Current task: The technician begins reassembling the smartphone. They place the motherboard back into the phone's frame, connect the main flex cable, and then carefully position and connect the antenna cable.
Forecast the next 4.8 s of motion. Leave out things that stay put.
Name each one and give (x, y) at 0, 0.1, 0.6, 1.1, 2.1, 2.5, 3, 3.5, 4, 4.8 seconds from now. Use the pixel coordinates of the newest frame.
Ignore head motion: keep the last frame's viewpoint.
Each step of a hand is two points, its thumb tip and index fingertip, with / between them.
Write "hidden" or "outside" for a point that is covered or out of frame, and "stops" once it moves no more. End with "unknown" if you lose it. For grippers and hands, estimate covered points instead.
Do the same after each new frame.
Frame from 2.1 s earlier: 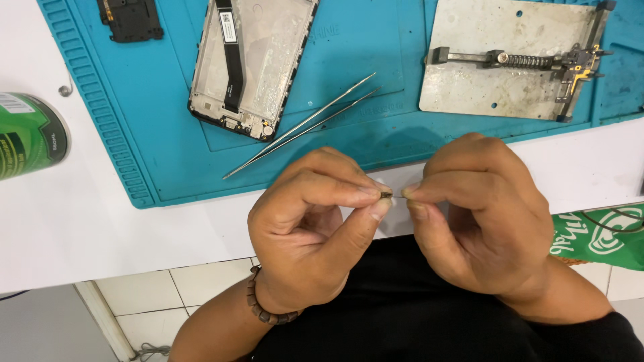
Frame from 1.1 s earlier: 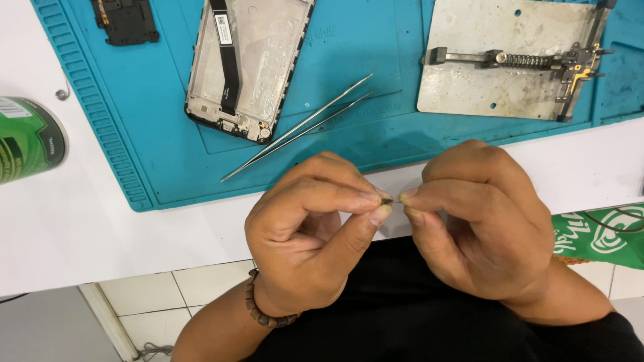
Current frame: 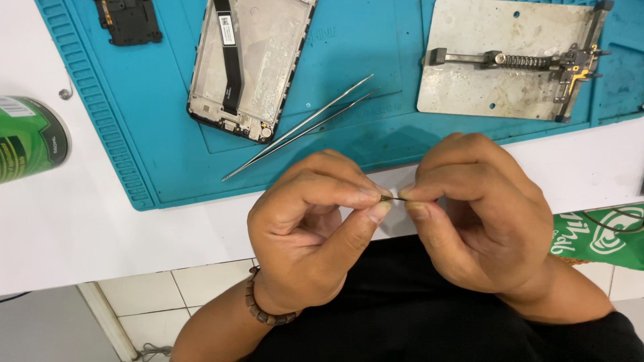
small metal charging port connector: (385, 198) (386, 199) (387, 201) (385, 201) (384, 201) (383, 200) (383, 200) (393, 211) (384, 199) (386, 201)
thin scalpel blade: (401, 199) (400, 199) (399, 200) (402, 198) (400, 199) (399, 201) (398, 199) (407, 179) (402, 201) (400, 202)
left hand: (383, 207)/(371, 204) (383, 207)/(371, 204) (385, 209)/(373, 206) (383, 209)/(371, 205) (383, 209)/(371, 205) (382, 207)/(371, 204) (381, 208)/(369, 204) (386, 221)/(378, 219) (383, 207)/(371, 204) (385, 208)/(373, 206)
right hand: (416, 197)/(413, 191) (415, 197)/(411, 191) (413, 201)/(411, 190) (417, 196)/(412, 189) (420, 198)/(415, 191) (418, 199)/(412, 191) (413, 200)/(414, 189) (418, 178)/(421, 175) (417, 202)/(418, 194) (413, 202)/(413, 193)

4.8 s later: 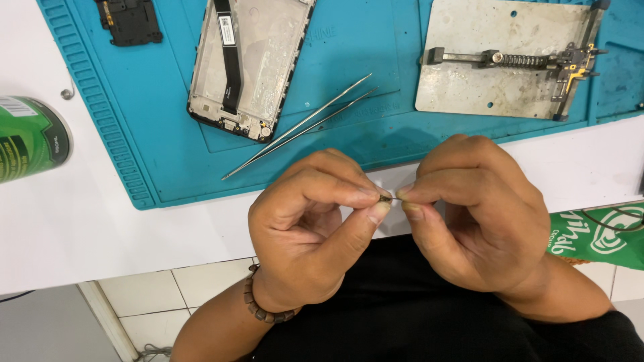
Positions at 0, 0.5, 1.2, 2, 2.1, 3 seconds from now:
small metal charging port connector: (384, 198) (386, 198) (386, 199) (368, 196) (363, 195) (356, 221)
thin scalpel blade: (397, 199) (398, 199) (400, 200) (391, 159) (381, 154) (384, 150)
left hand: (383, 205)/(372, 204) (383, 205)/(372, 204) (385, 206)/(370, 206) (369, 203)/(351, 198) (363, 202)/(343, 197) (356, 227)/(338, 222)
right hand: (411, 199)/(411, 191) (412, 201)/(410, 191) (413, 199)/(412, 192) (404, 162)/(404, 158) (391, 157)/(395, 152) outside

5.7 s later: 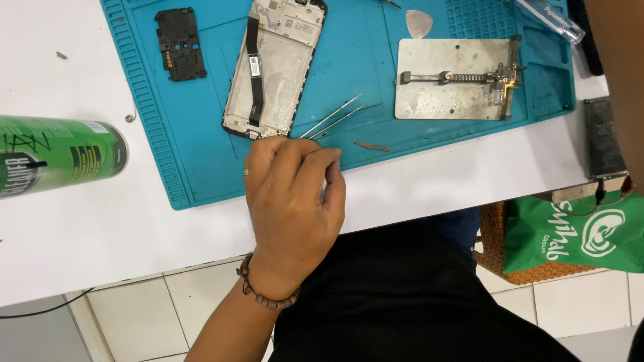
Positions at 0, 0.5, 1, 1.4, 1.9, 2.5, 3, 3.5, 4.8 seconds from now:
small metal charging port connector: hidden hidden (322, 157) (322, 155) (323, 160) (324, 158) (317, 154) (309, 145) (314, 145)
orange screwdriver with white cap: hidden hidden (469, 68) (391, 107) (361, 122) (373, 118) (380, 110) (384, 122) (392, 168)
left hand: (331, 156)/(337, 157) (326, 158)/(331, 155) (315, 168)/(312, 160) (317, 170)/(317, 162) (320, 162)/(315, 170) (317, 170)/(320, 165) (309, 167)/(315, 162) (306, 154)/(304, 156) (312, 165)/(314, 164)

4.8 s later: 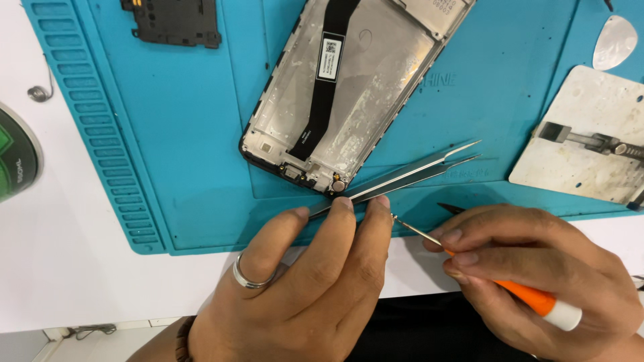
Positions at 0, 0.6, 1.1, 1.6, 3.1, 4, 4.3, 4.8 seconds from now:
left hand: (393, 262)/(379, 235) (394, 269)/(384, 230) (396, 266)/(389, 220) (397, 270)/(391, 226) (400, 265)/(391, 219) stops

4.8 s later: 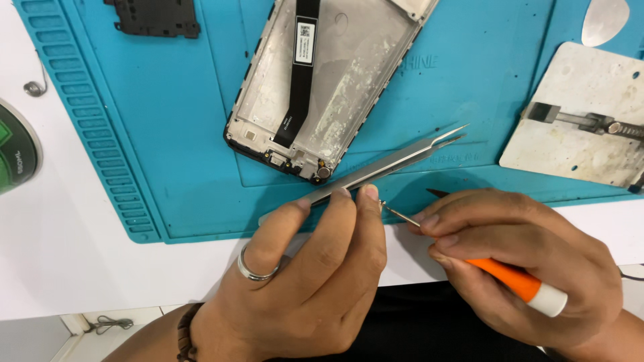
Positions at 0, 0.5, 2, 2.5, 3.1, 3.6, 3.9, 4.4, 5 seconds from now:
left hand: (382, 243)/(374, 201) (379, 247)/(372, 198) (384, 239)/(374, 199) (386, 239)/(376, 197) (382, 240)/(374, 197) (388, 234)/(375, 202) (388, 235)/(376, 199) (387, 241)/(375, 197) (386, 229)/(375, 198)

